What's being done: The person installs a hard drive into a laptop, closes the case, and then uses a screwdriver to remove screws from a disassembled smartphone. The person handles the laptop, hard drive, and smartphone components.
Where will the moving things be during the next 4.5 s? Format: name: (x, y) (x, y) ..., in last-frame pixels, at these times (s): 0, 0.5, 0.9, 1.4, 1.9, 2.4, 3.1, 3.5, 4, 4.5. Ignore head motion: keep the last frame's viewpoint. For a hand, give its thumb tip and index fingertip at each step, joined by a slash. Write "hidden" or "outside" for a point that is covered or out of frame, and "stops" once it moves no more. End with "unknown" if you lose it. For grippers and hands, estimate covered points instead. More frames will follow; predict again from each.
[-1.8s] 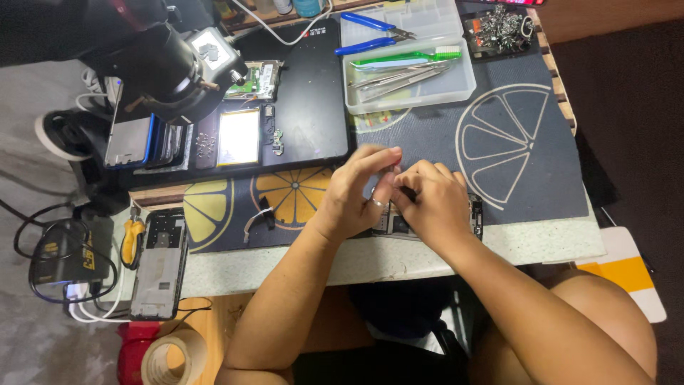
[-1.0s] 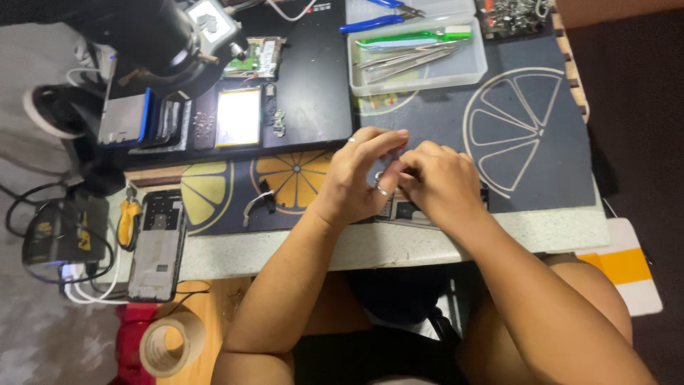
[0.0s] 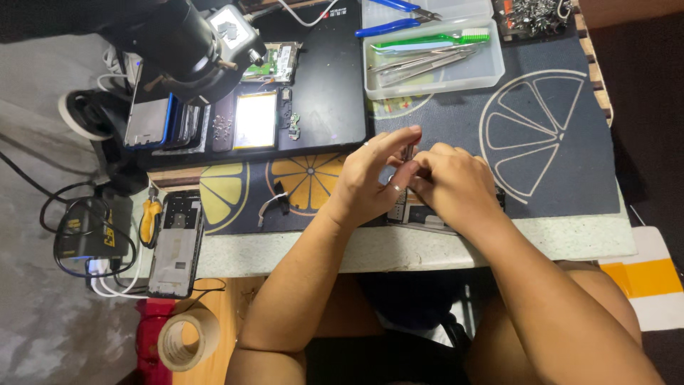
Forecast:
opened smartphone chassis with orange flex cable: (445, 206) (446, 206) (447, 207) (447, 207) (447, 207) (446, 211) (450, 208) (450, 208) (450, 208) (460, 209)
silver precision screwdriver with red cap: (410, 153) (400, 151) (358, 122) (364, 123) (371, 133) (395, 151) (413, 164) (412, 162) (414, 165) (424, 165)
left hand: (412, 163)/(416, 126) (405, 154)/(390, 119) (364, 127)/(321, 101) (367, 127)/(328, 97) (377, 135)/(345, 99) (402, 156)/(391, 120) (411, 172)/(421, 144) (415, 173)/(418, 147) (418, 178)/(423, 150) (430, 181)/(430, 151)
right hand: (409, 181)/(417, 175) (409, 178)/(415, 172) (444, 123)/(446, 121) (443, 115)/(442, 113) (457, 123)/(455, 117) (411, 236)/(417, 182) (414, 231)/(425, 185) (413, 231)/(423, 183) (413, 232)/(431, 189) (421, 193)/(423, 182)

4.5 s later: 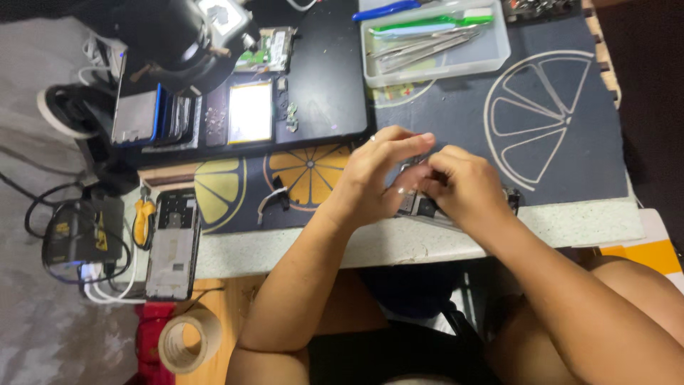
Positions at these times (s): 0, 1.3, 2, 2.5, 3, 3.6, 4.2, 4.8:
silver precision screwdriver with red cap: (419, 156) (418, 155) (408, 162) (404, 156) (396, 151) (370, 138) (381, 146) (397, 154)
tiny screw: hidden hidden hidden hidden (409, 181) (439, 102) hidden hidden
left hand: (425, 173)/(425, 142) (424, 172)/(425, 143) (417, 172)/(417, 142) (406, 162)/(405, 130) (404, 155)/(391, 126) (382, 138)/(353, 114) (393, 150)/(381, 123) (407, 156)/(398, 131)
right hand: (416, 185)/(419, 174) (414, 183)/(422, 174) (413, 193)/(415, 176) (413, 194)/(413, 172) (412, 186)/(413, 175) (442, 102)/(443, 99) (432, 141)/(440, 138) (410, 198)/(414, 172)

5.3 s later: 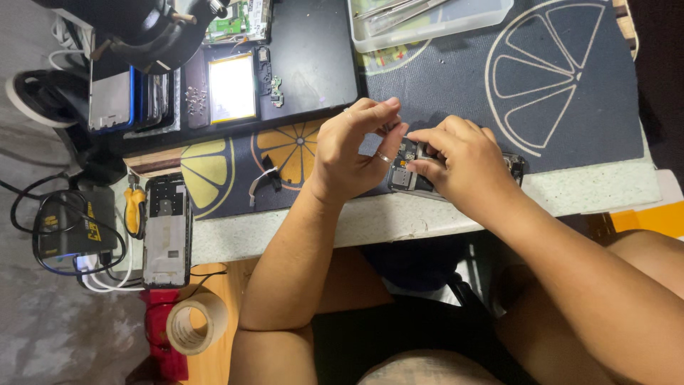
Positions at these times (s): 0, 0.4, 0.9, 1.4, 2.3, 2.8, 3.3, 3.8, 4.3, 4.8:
silver precision screwdriver with red cap: (392, 123) (402, 127) (392, 126) (393, 123) (401, 119) (395, 117) (384, 112) (380, 114) (358, 103) (356, 107)
tiny screw: hidden hidden hidden hidden hidden hidden hidden (401, 148) (443, 60) (439, 60)
left hand: (402, 122)/(395, 97) (407, 131)/(408, 106) (411, 136)/(402, 100) (416, 134)/(407, 92) (404, 129)/(408, 100) (401, 124)/(401, 92) (397, 118)/(380, 81) (393, 117)/(369, 81) (370, 104)/(332, 73) (367, 102)/(330, 71)
right hand: (408, 170)/(411, 139) (411, 169)/(413, 140) (409, 170)/(412, 139) (406, 168)/(408, 149) (404, 165)/(406, 147) (404, 166)/(405, 142) (404, 166)/(405, 142) (404, 158)/(406, 146) (448, 62)/(450, 55) (446, 59)/(444, 53)

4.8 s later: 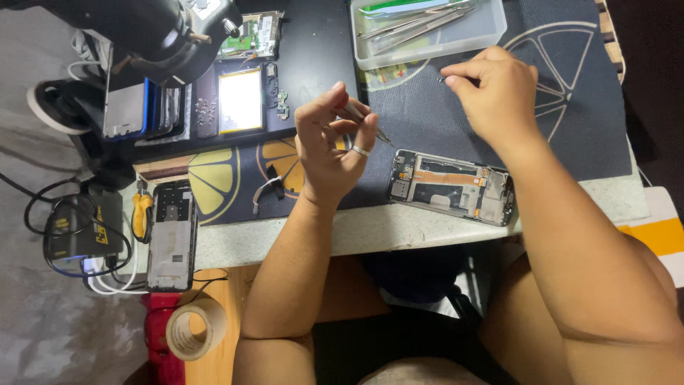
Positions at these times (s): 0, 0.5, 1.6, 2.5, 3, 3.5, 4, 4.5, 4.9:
opened smartphone chassis with orange flex cable: (451, 187) (451, 187) (460, 182) (465, 185) (464, 185) (466, 185) (467, 185) (468, 186) (462, 188)
silver precision screwdriver with red cap: (363, 122) (398, 128) (413, 151) (419, 147) (421, 149) (422, 139) (422, 136) (405, 130) (385, 119)
left hand: (373, 117)/(340, 89) (409, 133)/(393, 101) (435, 156)/(427, 125) (431, 153)/(431, 115) (432, 150)/(435, 115) (429, 148)/(431, 107) (426, 148)/(429, 104) (410, 135)/(392, 95) (393, 124)/(359, 92)
right hand: (449, 78)/(447, 72) (440, 166)/(444, 151) (421, 190)/(432, 166) (423, 189)/(427, 162) (422, 188)/(430, 161) (423, 186)/(428, 160) (423, 186)/(426, 159) (423, 177)/(427, 159) (437, 155)/(437, 151)

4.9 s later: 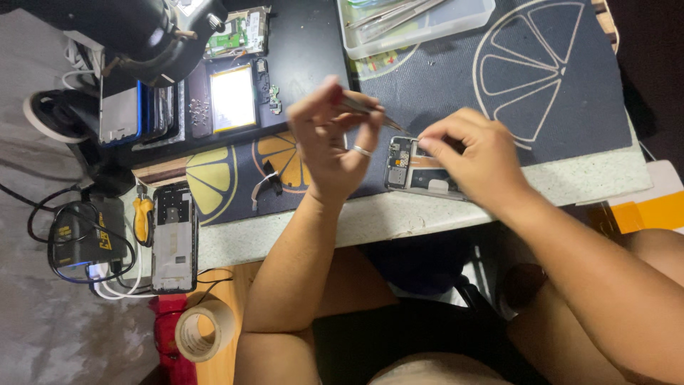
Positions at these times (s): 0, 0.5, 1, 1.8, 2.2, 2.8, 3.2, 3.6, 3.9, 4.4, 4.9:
silver precision screwdriver with red cap: (366, 109) (347, 108) (352, 113) (392, 133) (396, 134) (399, 135) (400, 135) (400, 131) (398, 123) (392, 129) (393, 134)
tiny screw: (418, 140) (434, 63) hidden hidden hidden hidden hidden hidden hidden hidden hidden
left hand: (374, 113)/(336, 82) (358, 112)/(310, 84) (366, 115)/(326, 81) (398, 143)/(398, 105) (403, 143)/(404, 106) (400, 145)/(409, 107) (403, 145)/(409, 109) (402, 143)/(398, 117) (409, 141)/(396, 100) (410, 139)/(399, 103) (414, 142)/(399, 106)
right hand: (423, 143)/(424, 139) (443, 69)/(442, 67) (451, 65)/(447, 54) (407, 199)/(411, 161) (407, 198)/(419, 159) (407, 198)/(418, 158) (405, 198)/(417, 157) (405, 197)/(419, 155) (404, 194)/(415, 153) (401, 168)/(411, 154) (404, 163)/(410, 151)

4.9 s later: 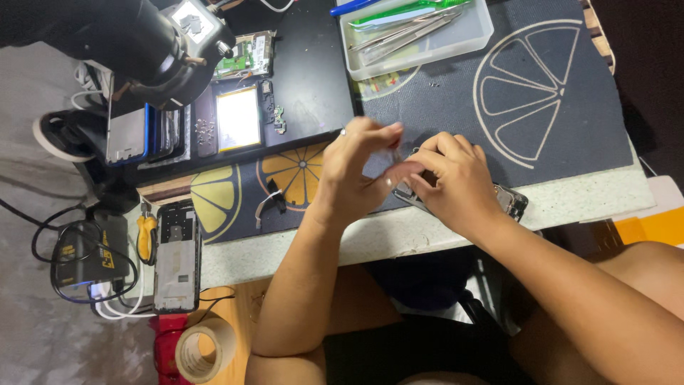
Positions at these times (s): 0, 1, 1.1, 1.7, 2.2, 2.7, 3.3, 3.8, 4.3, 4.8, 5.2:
silver precision screwdriver with red cap: (395, 153) (399, 155) (401, 152) (386, 143) (395, 145) (376, 140) (361, 138) (377, 142) (409, 154) (412, 154) (416, 155)
tiny screw: hidden hidden hidden hidden hidden (397, 174) (441, 79) hidden hidden hidden hidden
left hand: (416, 160)/(401, 126) (418, 164)/(402, 127) (415, 160)/(403, 127) (400, 148)/(378, 115) (408, 154)/(397, 121) (391, 144)/(367, 116) (377, 136)/(340, 113) (392, 144)/(359, 115) (422, 162)/(413, 130) (420, 163)/(415, 131) (416, 166)/(416, 137)
right hand: (407, 180)/(412, 167) (408, 191)/(410, 164) (409, 191)/(410, 165) (407, 190)/(407, 166) (407, 189)/(407, 166) (402, 179)/(404, 172) (447, 78)/(451, 77) (447, 92)/(457, 88) (419, 201)/(421, 170) stops

